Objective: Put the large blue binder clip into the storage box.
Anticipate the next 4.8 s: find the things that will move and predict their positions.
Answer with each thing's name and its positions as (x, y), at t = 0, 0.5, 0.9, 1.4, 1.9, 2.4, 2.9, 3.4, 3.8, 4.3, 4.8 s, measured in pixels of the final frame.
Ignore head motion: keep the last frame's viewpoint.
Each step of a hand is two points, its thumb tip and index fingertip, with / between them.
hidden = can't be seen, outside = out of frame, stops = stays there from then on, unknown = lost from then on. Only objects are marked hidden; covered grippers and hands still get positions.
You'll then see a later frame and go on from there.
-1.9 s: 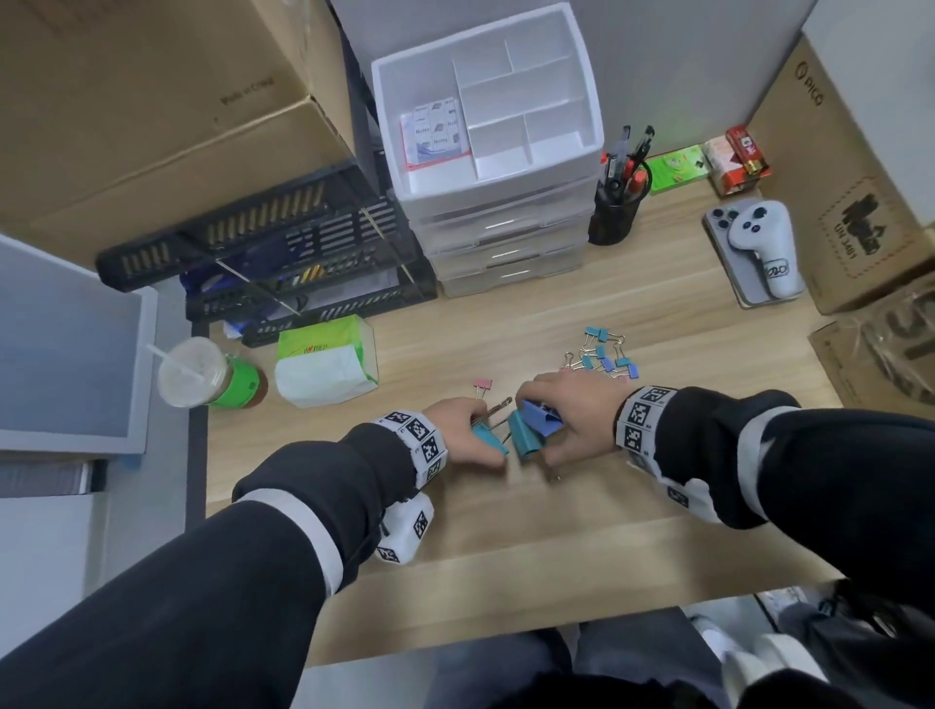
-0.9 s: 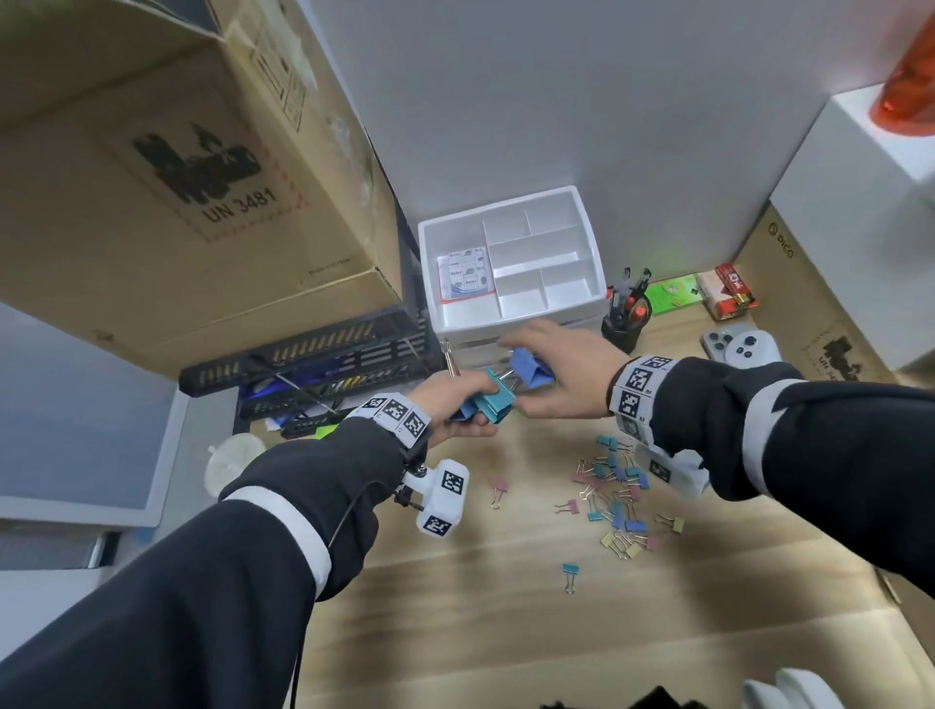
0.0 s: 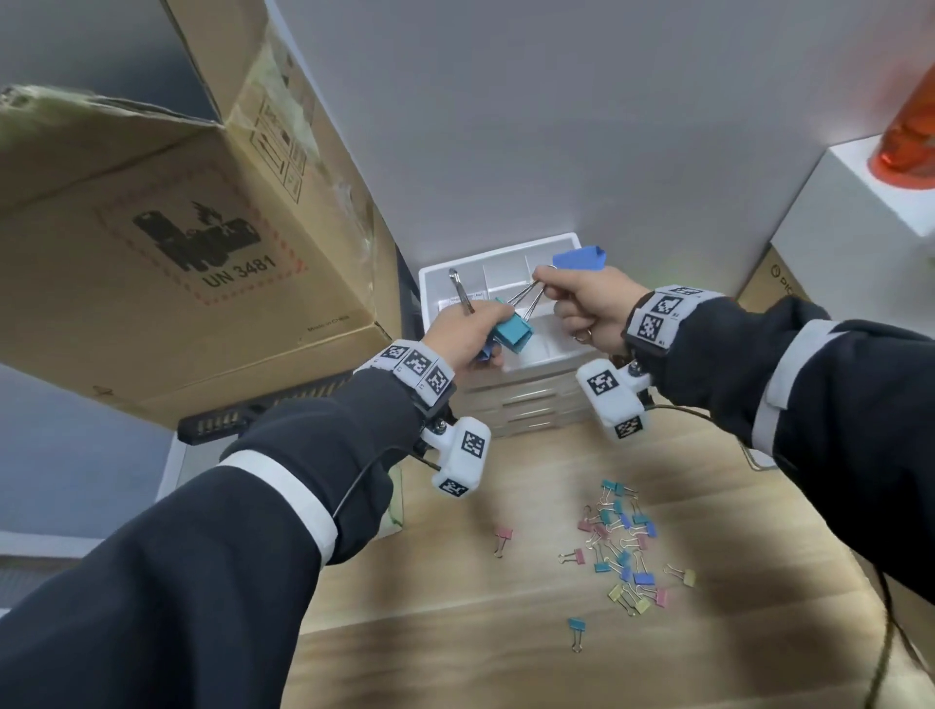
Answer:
large teal binder clip: (513, 332) (547, 292) (559, 300) (571, 297) (560, 303) stops
large blue binder clip: (580, 259) (558, 217) (579, 239) (576, 244) (595, 236) (508, 335) (512, 362) (512, 360) (509, 357) (509, 354) (515, 300)
medium blue binder clip: (488, 349) hidden hidden hidden hidden (490, 341) hidden hidden hidden hidden (504, 297)
left hand: (510, 311)/(511, 321) (537, 287)/(531, 284) (549, 300)/(539, 290) (544, 303)/(545, 299) (543, 288)/(529, 291) (527, 265)/(520, 328) (528, 360)/(527, 353) (529, 357)/(531, 346) (523, 352)/(526, 341) (526, 347)/(531, 332) (510, 295)/(501, 294)
right hand: (535, 271)/(556, 288) (522, 240)/(539, 244) (554, 261)/(569, 266) (560, 265)/(570, 269) (584, 261)/(590, 245) (523, 316)/(525, 298) (511, 297)/(505, 282) (508, 294)/(512, 272) (503, 294)/(511, 267) (508, 277)/(520, 275) (506, 254)/(519, 250)

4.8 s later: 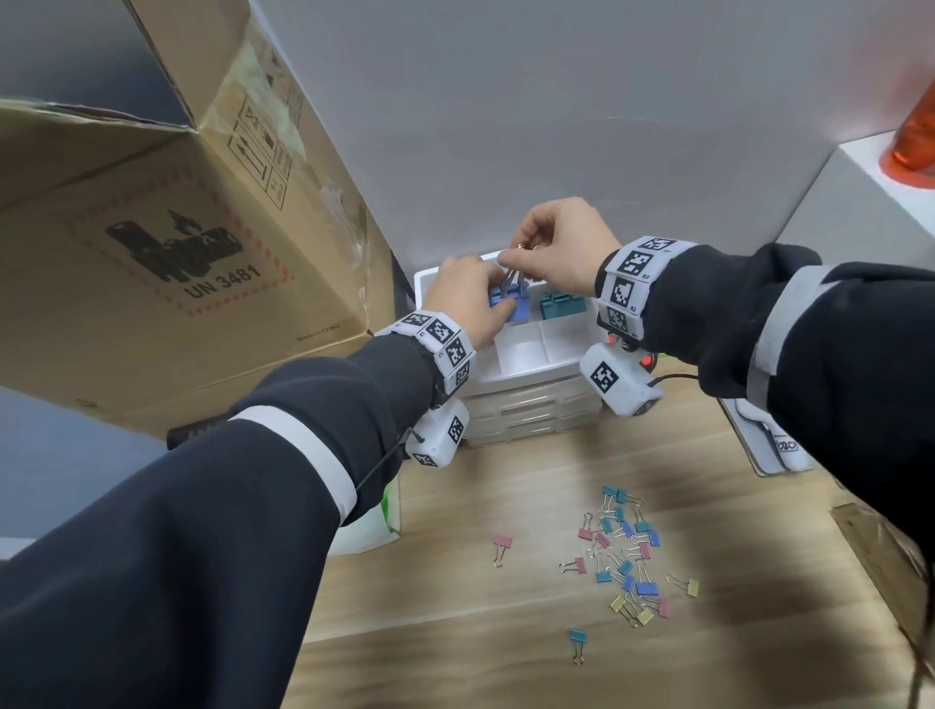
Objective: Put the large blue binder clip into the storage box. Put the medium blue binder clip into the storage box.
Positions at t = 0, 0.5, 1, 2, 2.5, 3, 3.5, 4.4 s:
left hand: (507, 300)/(498, 299) (510, 309)/(496, 306) (504, 318)/(504, 317) (481, 426)/(489, 419) (539, 543)/(542, 543) (606, 528)/(606, 514) (609, 529)/(607, 515) (578, 472)/(585, 488)
right hand: (502, 259)/(516, 255) (490, 273)/(508, 265) (501, 296)/(511, 290) (583, 367)/(583, 373) (653, 521)/(650, 521) (641, 530)/(640, 515) (647, 521)/(644, 512) (618, 512)/(636, 524)

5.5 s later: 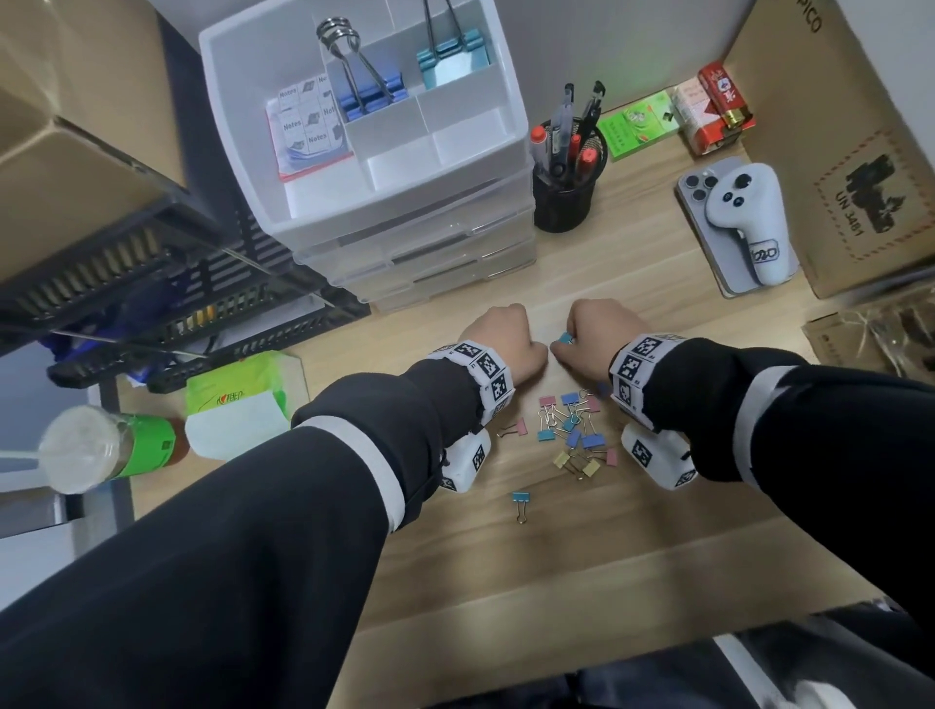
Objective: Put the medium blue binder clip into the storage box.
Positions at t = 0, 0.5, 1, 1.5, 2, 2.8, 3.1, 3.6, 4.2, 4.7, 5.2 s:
bunch of small teal binder clips: (565, 339) (593, 351) (580, 382) (567, 411) (566, 403) (572, 411) (608, 366) (624, 383) (617, 389) (610, 389) (544, 394)
small teal binder clip: (520, 500) (520, 500) (520, 500) (520, 500) (520, 500) (520, 500) (520, 500) (521, 504) (522, 508) (526, 454) (530, 383)
left hand: (530, 339)/(519, 335) (510, 353)/(503, 374) (554, 446)/(526, 430) (552, 439)/(518, 437) (533, 413)/(513, 431) (485, 407)/(491, 417) (497, 436)/(490, 450) (540, 499)/(503, 485) (530, 491)/(498, 495) (536, 478)/(507, 475) (547, 403)/(533, 390)
right hand: (554, 341)/(577, 338) (570, 349)/(575, 352) (576, 421)/(560, 419) (563, 436)/(578, 419) (561, 428)/(587, 422) (562, 420)/(556, 428) (588, 360)/(593, 371) (607, 372)/(597, 373) (592, 370)/(606, 380) (587, 388)/(580, 387) (526, 377)/(507, 396)

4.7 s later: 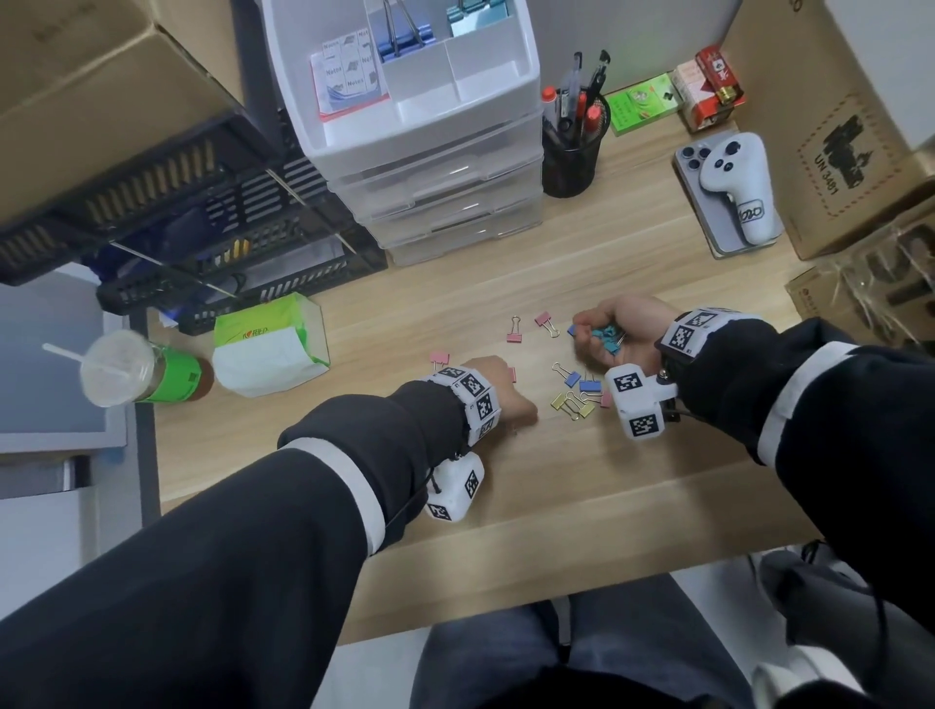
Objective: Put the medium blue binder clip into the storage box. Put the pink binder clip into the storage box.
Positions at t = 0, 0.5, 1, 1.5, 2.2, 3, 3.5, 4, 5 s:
bunch of small teal binder clips: (606, 338) (545, 333) (540, 309) (538, 130) hidden hidden outside outside hidden
small teal binder clip: (526, 389) (532, 313) hidden hidden hidden hidden hidden hidden hidden
left hand: (534, 414)/(507, 411) (547, 330)/(534, 321) (529, 252)/(535, 269) (340, 74)/(335, 106) (330, 54)/(316, 63) (323, 61)/(300, 53) (325, 60)/(303, 52) (348, 75)/(323, 77) (499, 340)/(498, 341)
right hand: (585, 331)/(578, 329) (529, 313)/(511, 327) (518, 275)/(511, 291) (498, 91)/(514, 114) outside outside outside outside (599, 309)/(612, 308)

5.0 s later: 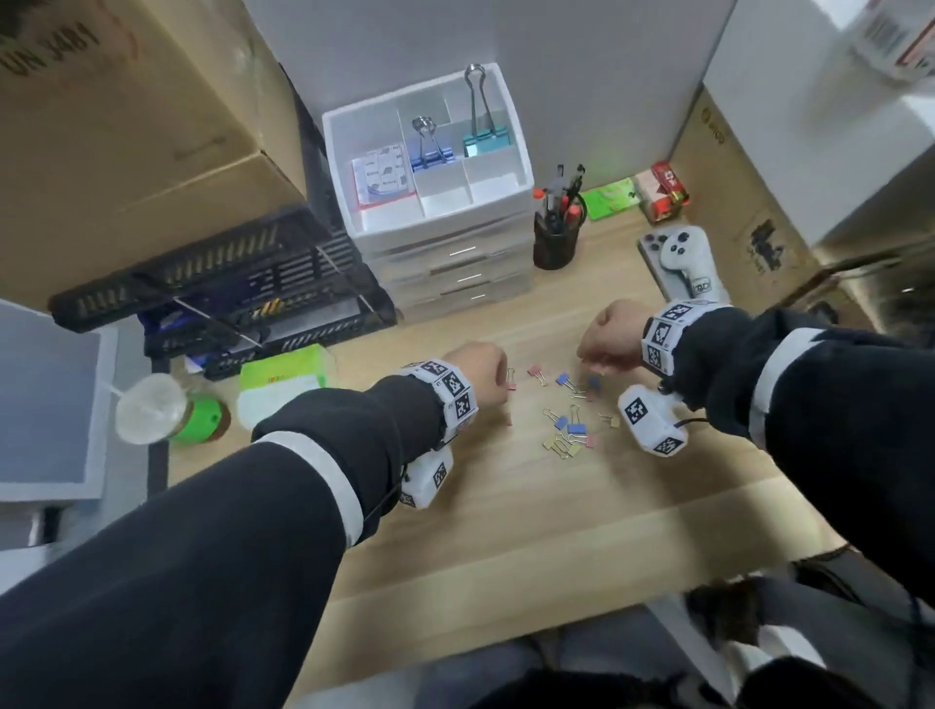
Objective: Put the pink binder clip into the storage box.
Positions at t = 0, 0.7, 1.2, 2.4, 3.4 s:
bunch of small blue binder clips: (573, 427) (564, 419) (637, 392) (600, 364) (505, 321)
left hand: (500, 387)/(498, 387) (550, 421)/(561, 413) (549, 418)/(542, 419) (553, 350)/(540, 365) (502, 279)/(510, 289)
right hand: (583, 362)/(594, 361) (574, 434)/(582, 418) (635, 391)/(627, 397) (590, 352)/(602, 365) (485, 286)/(467, 301)

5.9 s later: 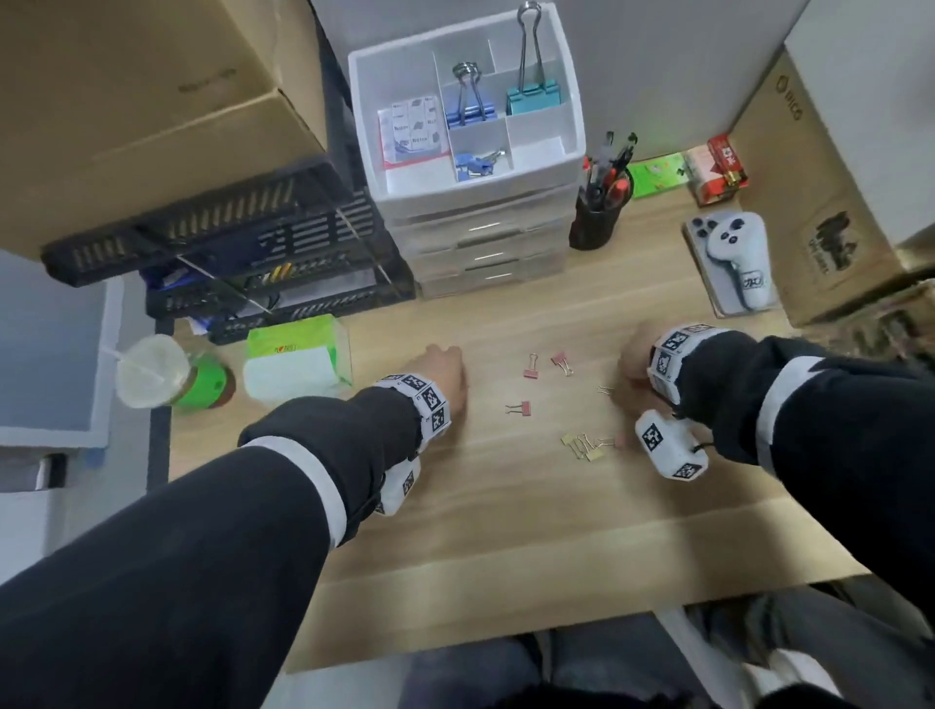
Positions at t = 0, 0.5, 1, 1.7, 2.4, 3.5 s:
left hand: (459, 386)/(451, 369) (468, 396)/(471, 386) (512, 403)/(505, 394) (525, 398)/(519, 378) (518, 368)/(515, 366) (514, 349)/(502, 364)

